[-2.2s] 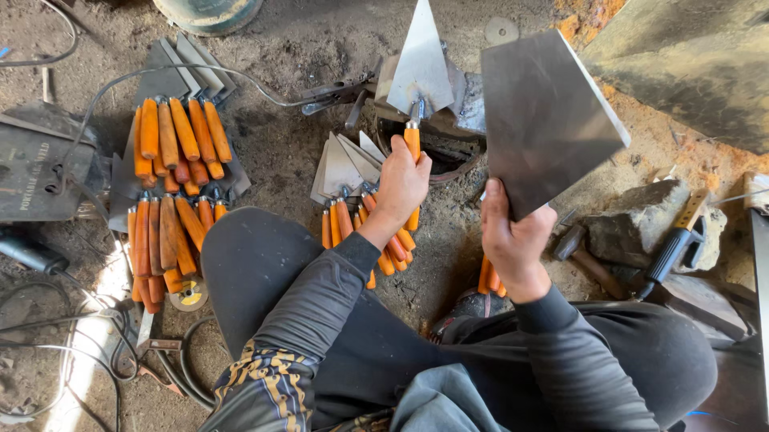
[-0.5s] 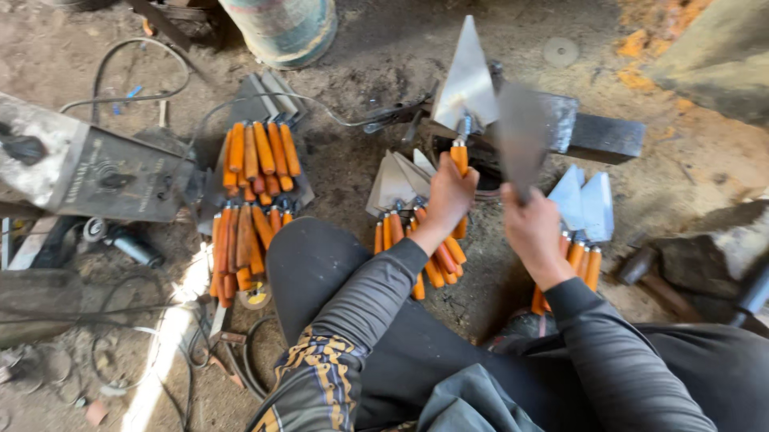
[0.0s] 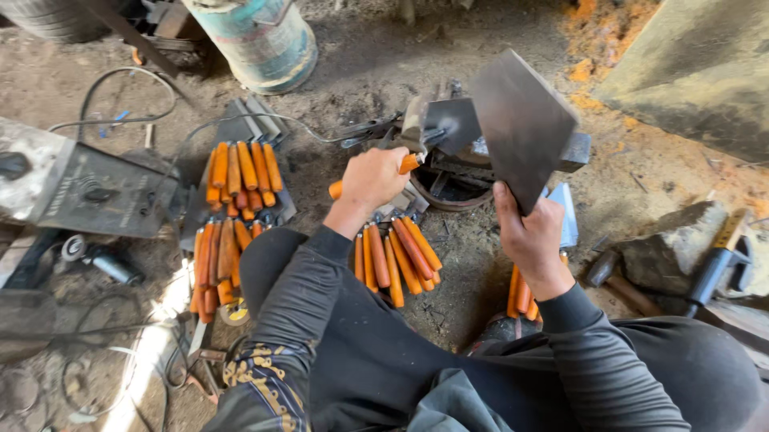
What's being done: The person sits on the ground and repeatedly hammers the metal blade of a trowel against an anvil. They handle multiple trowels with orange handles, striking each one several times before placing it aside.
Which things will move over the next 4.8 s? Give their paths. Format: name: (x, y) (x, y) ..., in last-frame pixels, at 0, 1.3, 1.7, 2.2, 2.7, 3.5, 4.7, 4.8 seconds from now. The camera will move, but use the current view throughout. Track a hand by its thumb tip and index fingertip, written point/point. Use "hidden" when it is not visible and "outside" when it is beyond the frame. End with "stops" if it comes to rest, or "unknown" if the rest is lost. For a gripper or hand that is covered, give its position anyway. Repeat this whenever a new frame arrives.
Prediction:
kite-shaped steel plate: (523, 126) outside outside (759, 232) (687, 203) (492, 126) (462, 144) (466, 143)
trowel with orange handle: (411, 161) (464, 187) (552, 222) (546, 239) stops
trowel with reddish-orange handle: (373, 228) (373, 228) (373, 228) (373, 228) (379, 218) (428, 150) stops
left hand: (405, 172)/(401, 168) (443, 198)/(437, 179) (553, 236)/(545, 224) (516, 223)/(502, 218) (386, 218)/(377, 216) (441, 162)/(428, 168) (444, 163)/(436, 171) (443, 164)/(437, 170)
right hand: (498, 183)/(496, 185) (700, 208)/(675, 216) outside outside/(745, 228) (705, 188)/(670, 191) (482, 184)/(484, 202) (466, 189)/(472, 193) (467, 187)/(472, 194)

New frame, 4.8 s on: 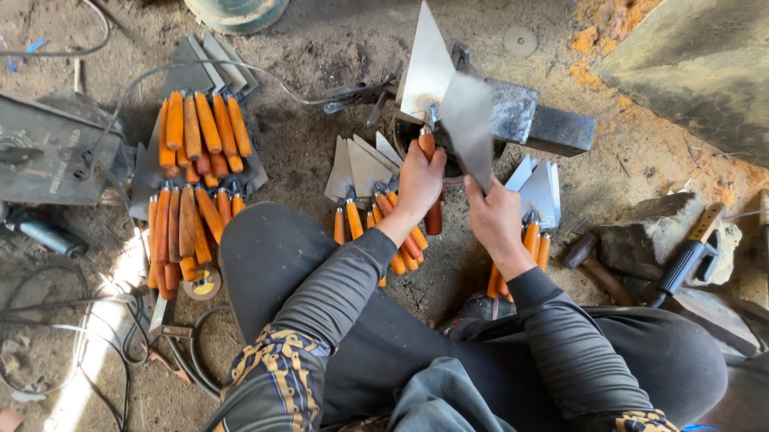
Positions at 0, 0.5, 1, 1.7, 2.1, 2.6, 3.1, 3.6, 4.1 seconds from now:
kite-shaped steel plate: (469, 126) (462, 133) (454, 136) (474, 114) (460, 121) (529, 156) (449, 174) outside outside
trowel with reddish-orange handle: (427, 134) (423, 137) (416, 131) (416, 131) (420, 132) (397, 163) (393, 220) (468, 215) (545, 210)
left hand: (441, 148)/(433, 154) (439, 147)/(431, 153) (437, 147)/(432, 152) (434, 147)/(429, 153) (434, 151)/(428, 156) (378, 157)/(374, 152) (366, 158)/(357, 160) (407, 171)/(405, 160) (538, 218)/(522, 210)
right hand: (468, 177)/(472, 184) (465, 181)/(470, 183) (462, 182)/(466, 185) (463, 174)/(467, 178) (462, 178)/(464, 179) (490, 199)/(492, 203) (472, 228)/(475, 223) (656, 240)/(653, 232) outside

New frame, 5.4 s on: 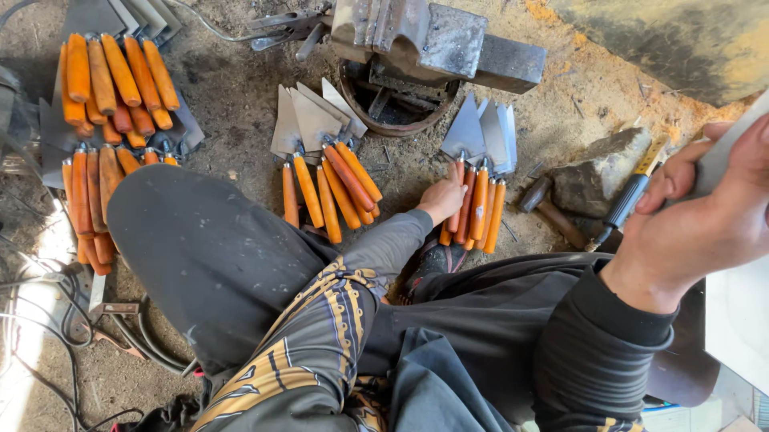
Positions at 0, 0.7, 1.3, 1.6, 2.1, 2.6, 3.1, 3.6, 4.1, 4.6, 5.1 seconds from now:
kite-shaped steel plate: (735, 144) outside outside outside (665, 99) (697, 89) (623, 36) (415, 70) (395, 69) (394, 66) (422, 58)
trowel with reddish-orange handle: (459, 164) (468, 159) (466, 170) (460, 170) (445, 198) (445, 198) (445, 198) hidden hidden hidden hidden
trowel with orange handle: (298, 158) (298, 158) (298, 158) (298, 158) (298, 158) (272, 139) (339, 78) (362, 78) (362, 78) (361, 78) (353, 74)
left hand: (464, 185)/(449, 162) (468, 189)/(453, 149) (478, 199)/(453, 171) (471, 193)/(445, 171) (287, 149)/(275, 155) (288, 150)/(276, 137) (351, 114)/(332, 112) (373, 109)/(360, 108) (371, 103)/(360, 105) stops
right hand: (765, 147)/(702, 154) outside/(745, 145) (755, 112)/(730, 127) (736, 111)/(713, 125) (679, 115)/(634, 126) (662, 115)/(617, 134) (517, 131)/(497, 149) (405, 130)/(410, 142) (399, 134)/(406, 131) (401, 132)/(407, 136) (404, 124)/(410, 135)

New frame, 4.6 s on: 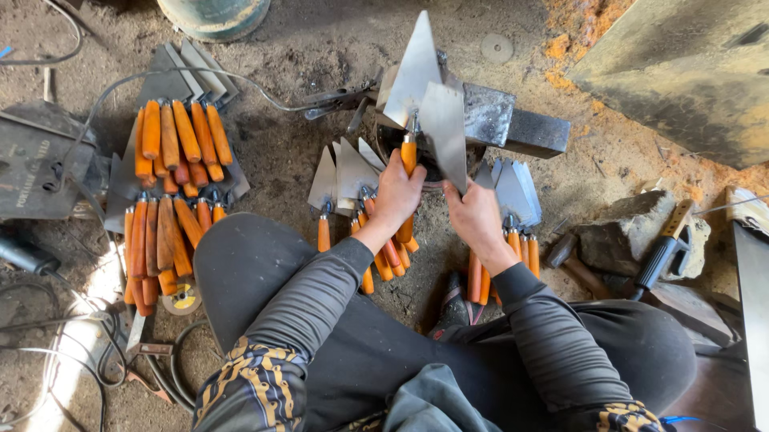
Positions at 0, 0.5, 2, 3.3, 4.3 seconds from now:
kite-shaped steel plate: (445, 132) (470, 127) (478, 117) (438, 202) outside
trowel with orange handle: (410, 140) (402, 137) (398, 143) (343, 317) (531, 244)
left hand: (422, 166)/(412, 163) (421, 162)/(417, 163) (416, 166)/(409, 168) (316, 187)/(313, 188) (501, 242)/(489, 228)
right hand: (449, 186)/(452, 191) (452, 180)/(455, 190) (454, 178)/(451, 192) (449, 262)/(447, 255) outside

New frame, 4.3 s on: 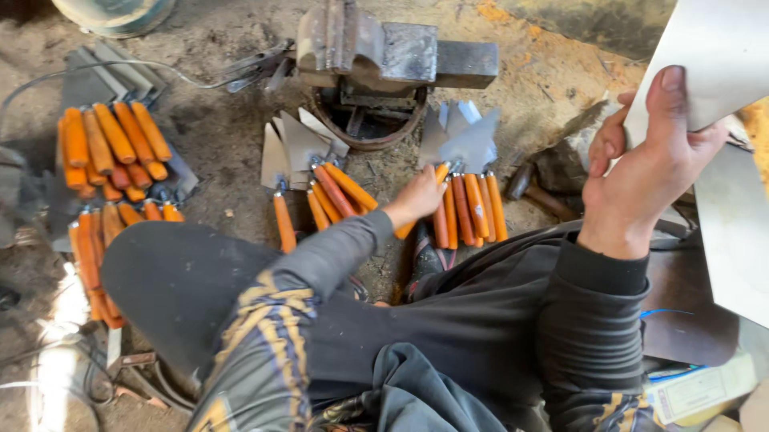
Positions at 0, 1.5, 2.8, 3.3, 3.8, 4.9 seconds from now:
kite-shaped steel plate: (709, 60) (554, 31) (352, 68) (350, 79) (354, 81) (340, 140)
trowel with orange handle: (443, 169) (448, 189) stops
trowel with orange handle: (279, 197) (210, 183) (315, 87) (312, 84) (311, 85) (240, 169)
left hand: (447, 184)/(434, 172) (228, 197)/(229, 188) (341, 114)/(326, 119) (341, 115)/(326, 119) (343, 115)/(327, 117) (232, 129)/(234, 133)
right hand: (671, 76)/(652, 95) (515, 72)/(507, 106) (367, 127)/(371, 123) (365, 133)/(371, 131) (369, 139)/(377, 143) (377, 193)/(380, 187)

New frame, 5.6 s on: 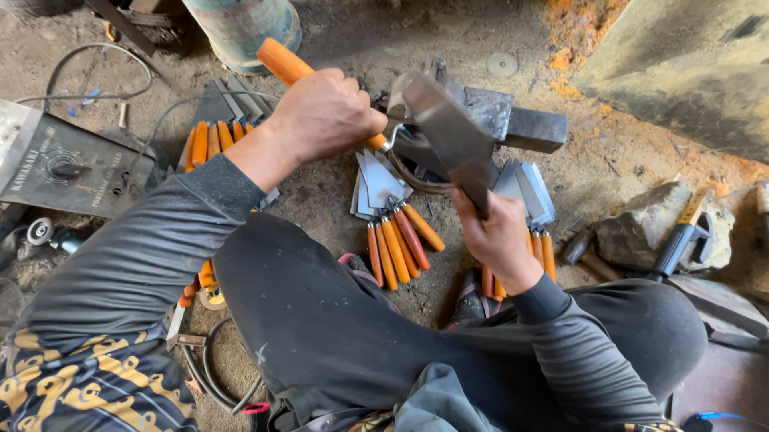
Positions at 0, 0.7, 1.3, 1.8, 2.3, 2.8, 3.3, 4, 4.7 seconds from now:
kite-shaped steel plate: (452, 134) (712, 109) (711, 97) (681, 94) (656, 101) (584, 93) (495, 101) (467, 114) (448, 118)
trowel with orange handle: (380, 142) (488, 182) (518, 202) (513, 209) (513, 209) (513, 209) hidden hidden hidden
trowel with reddish-brown handle: (398, 212) (398, 212) (398, 212) (398, 208) (383, 184) (420, 167) (418, 128) (418, 134) (413, 137)
left hand: (363, 122)/(349, 127) (466, 213)/(459, 196) (524, 219)/(512, 232) (418, 206)/(403, 207) (394, 198)/(383, 188) (407, 187)/(398, 179) (424, 147)/(413, 149) (424, 154)/(414, 155) (423, 154)/(418, 153)
right hand: (454, 191)/(454, 190) (672, 128)/(656, 150) (667, 114)/(649, 139) (644, 113)/(626, 136) (608, 125)/(595, 142) (540, 141)/(532, 155) (474, 157)/(475, 159) (458, 158)/(462, 171) (450, 165)/(455, 164)

